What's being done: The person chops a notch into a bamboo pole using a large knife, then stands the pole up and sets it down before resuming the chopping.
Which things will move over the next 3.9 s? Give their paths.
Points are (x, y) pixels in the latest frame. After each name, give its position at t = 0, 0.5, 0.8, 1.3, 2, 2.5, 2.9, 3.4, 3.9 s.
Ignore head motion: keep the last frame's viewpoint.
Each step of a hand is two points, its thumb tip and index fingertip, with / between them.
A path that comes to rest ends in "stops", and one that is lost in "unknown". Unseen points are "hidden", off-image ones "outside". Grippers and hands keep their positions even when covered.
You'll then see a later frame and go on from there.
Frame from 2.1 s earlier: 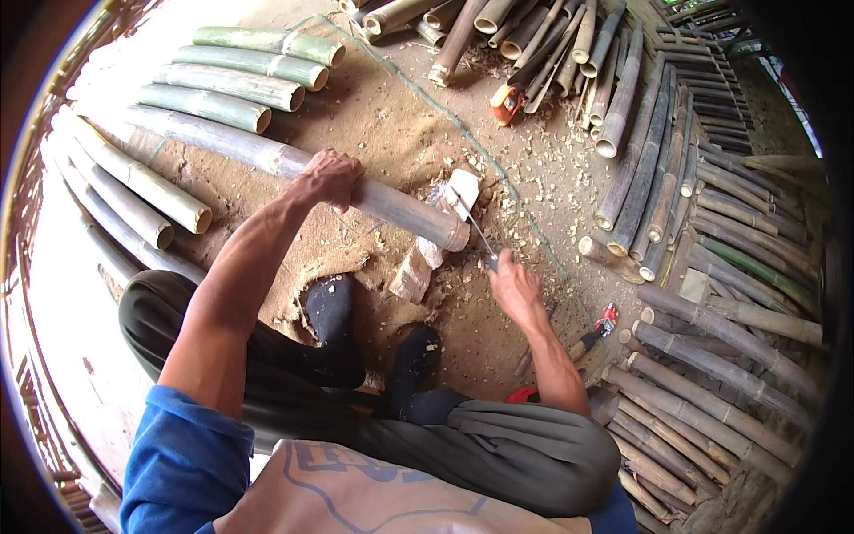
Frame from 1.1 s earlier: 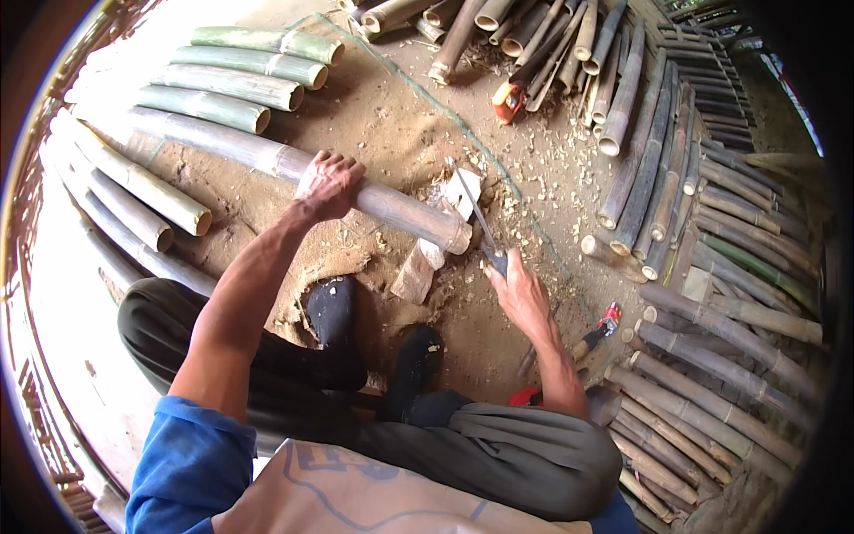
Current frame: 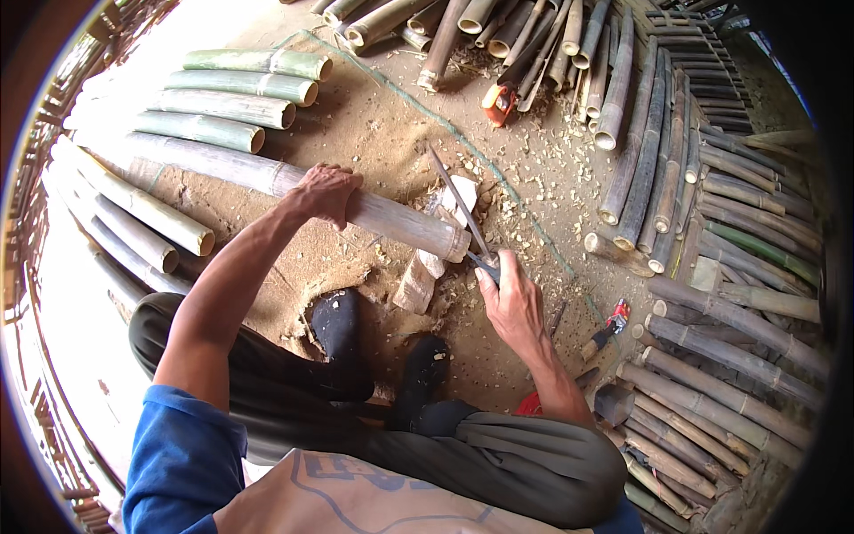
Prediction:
large knife with dark handle: (471, 224) (466, 216) (491, 243) (483, 213) (475, 222) (479, 216) (462, 206) (492, 232) (480, 235)
left hand: (338, 229)/(350, 193) (339, 227)/(347, 202) (348, 225)/(348, 210) (342, 226)/(348, 202) (339, 227)/(345, 202) (346, 207)/(352, 192) (349, 202)/(352, 190) (358, 196)/(354, 187) (345, 219)/(353, 201)

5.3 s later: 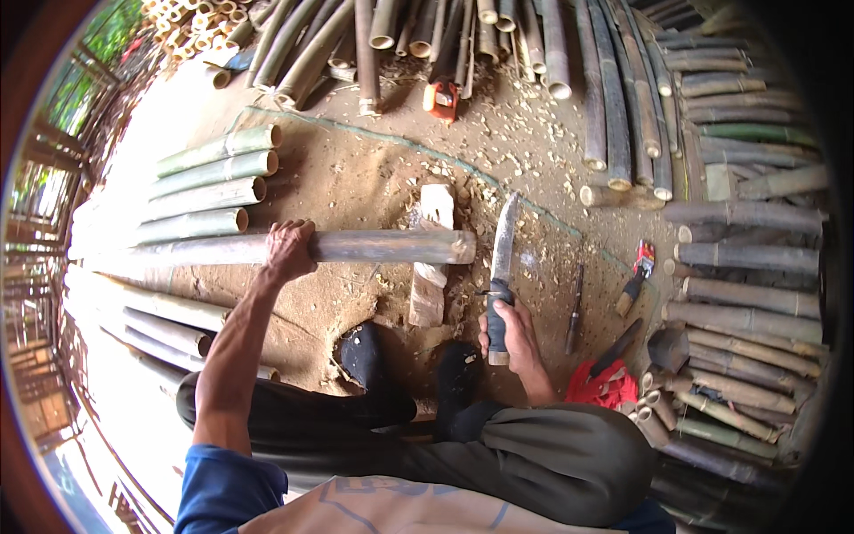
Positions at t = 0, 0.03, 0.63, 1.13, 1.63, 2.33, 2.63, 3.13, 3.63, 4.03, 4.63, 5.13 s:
grey-purple bamboo pole: (264, 248) (267, 247) (304, 251) (305, 254) stops
large knife with dark handle: (500, 274) (500, 273) (498, 260) (497, 256) (539, 257) (535, 260) (463, 262) (519, 253) (517, 263) (471, 264) (500, 251) (512, 259)
left hand: (308, 256)/(309, 240) (316, 253)/(316, 237) (302, 266)/(305, 241) (300, 264)/(301, 243) (298, 264)/(300, 241) (299, 261)/(300, 242) (300, 260)/(301, 241) (299, 278)/(306, 241) (305, 270)/(306, 244) (304, 272)/(306, 243) (303, 259)/(306, 242) (304, 256)/(306, 238)
right hand: (496, 297)/(490, 300) (495, 298)/(489, 303) (497, 273)/(492, 283) (491, 273)/(488, 282) (529, 266)/(517, 277) (531, 268)/(515, 281) (464, 287)/(456, 294) (514, 265)/(501, 277) (508, 270)/(498, 282) (472, 281)/(466, 294) (496, 266)/(483, 275) (507, 266)/(494, 280)

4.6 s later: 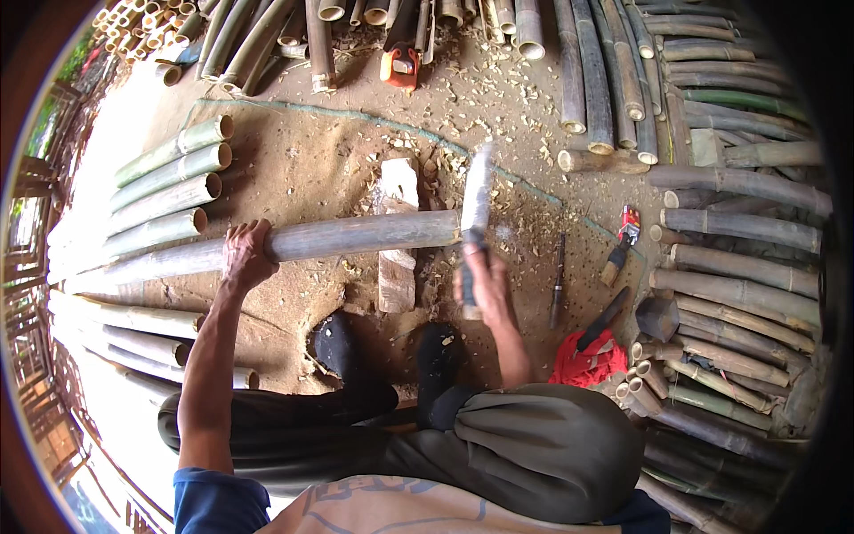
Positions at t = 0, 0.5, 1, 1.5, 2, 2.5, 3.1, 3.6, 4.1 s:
large knife with dark handle: (474, 227) (487, 234) (423, 248) (428, 243) (513, 229) (490, 238) (446, 236) (508, 228) (429, 247)
left hand: (269, 250)/(269, 232) (269, 247)/(268, 229) (271, 248)/(268, 229) (278, 259)/(270, 224) (270, 270)/(270, 236) (271, 262)/(270, 232) (267, 245)/(267, 231) (270, 268)/(272, 232) (270, 259)/(268, 233)
right hand: (470, 244)/(457, 252) (481, 243)/(470, 258) (432, 264)/(429, 278) (430, 264)/(427, 280) (512, 237)/(494, 255) (483, 241)/(475, 257) (448, 255)/(439, 265) (502, 239)/(486, 258) (434, 267)/(434, 283)

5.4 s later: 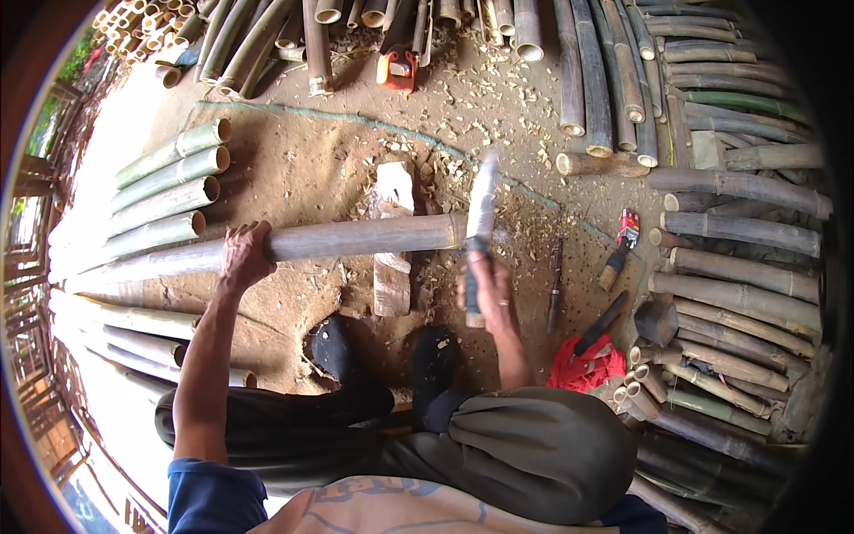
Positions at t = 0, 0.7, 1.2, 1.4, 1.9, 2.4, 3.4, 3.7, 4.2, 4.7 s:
large knife with dark handle: (478, 236) (441, 240) (504, 233) (407, 265) (448, 237) (505, 237) (413, 260) (411, 261) (410, 267) (477, 239)
left hand: (269, 251)/(268, 234) (270, 263)/(270, 236) (268, 253)/(270, 234) (269, 246)/(268, 234) (268, 273)/(271, 229) (268, 269)/(269, 236) (267, 255)/(267, 230) (270, 252)/(267, 228) (268, 268)/(268, 234) (270, 261)/(267, 232)
right hand: (474, 249)/(461, 264) (444, 259)/(436, 274) (497, 242)/(477, 254) (423, 283)/(422, 297) (452, 255)/(443, 269) (495, 248)/(482, 264) (421, 279)/(417, 291) (418, 285)/(420, 298) (417, 288)/(413, 300) (477, 252)/(463, 264)

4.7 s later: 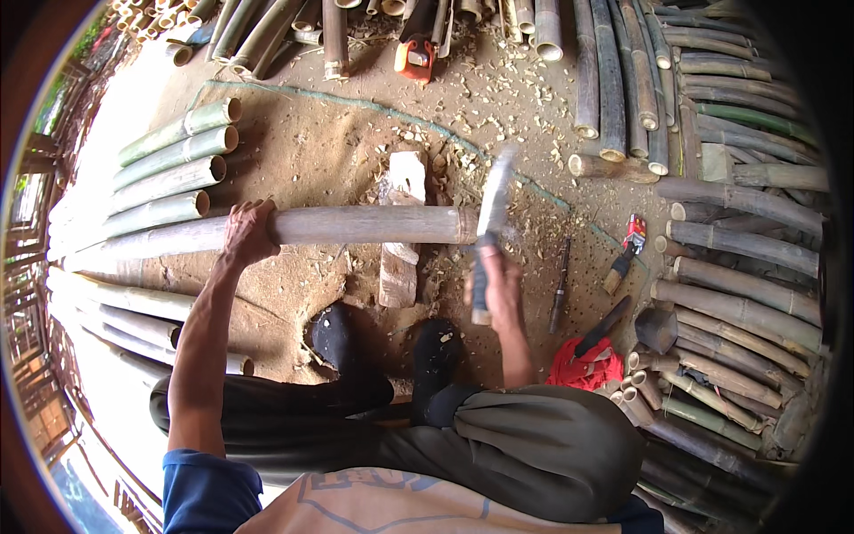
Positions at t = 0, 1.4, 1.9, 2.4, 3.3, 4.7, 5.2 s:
grey-purple bamboo pole: (278, 227) (277, 224) (277, 226) (278, 226) (278, 226) (231, 229) (201, 275)
large knife with dark handle: (488, 234) (438, 247) (419, 251) (518, 232) (441, 244) (495, 257) (495, 257)
left hand: (274, 243)/(273, 214) (272, 218)/(272, 212) (272, 216)/(270, 212) (271, 218)/(269, 211) (271, 217)/(270, 209) (285, 230)/(296, 229) (253, 255)/(266, 250)
right hand: (487, 247)/(473, 257) (443, 263)/(442, 279) (427, 267)/(424, 280) (519, 237)/(500, 251) (444, 260)/(439, 277) (467, 233)/(475, 209) (474, 311)/(489, 265)

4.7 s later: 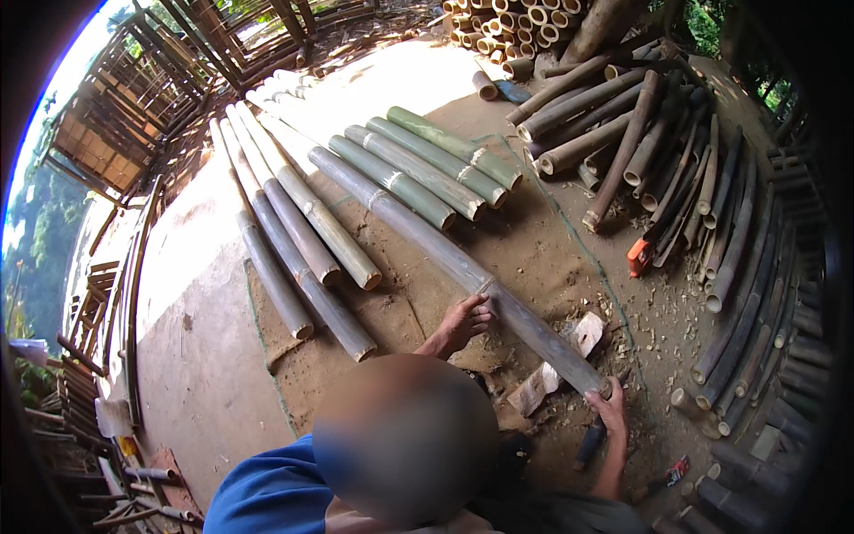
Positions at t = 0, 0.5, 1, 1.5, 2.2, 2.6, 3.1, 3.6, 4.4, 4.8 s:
grey-purple bamboo pole: (447, 256) (407, 264) (395, 220) (371, 205) stops
left hand: (482, 294)/(486, 300) (456, 291)/(462, 295) (448, 295)/(451, 307) (563, 228)/(591, 217) (731, 212)/(731, 193) (739, 313)/(728, 327) (725, 330)/(721, 315) (701, 453)/(715, 438) (685, 242)/(714, 279) (722, 376)/(743, 317)
right hand: (588, 394)/(599, 382) (557, 447)/(588, 424) (470, 315)/(498, 286) (575, 252)/(576, 206) (738, 251)/(727, 187) (656, 338)/(689, 293) (682, 320)/(705, 297) (640, 449)/(638, 394) (649, 308)/(650, 267) (662, 268)/(674, 270)

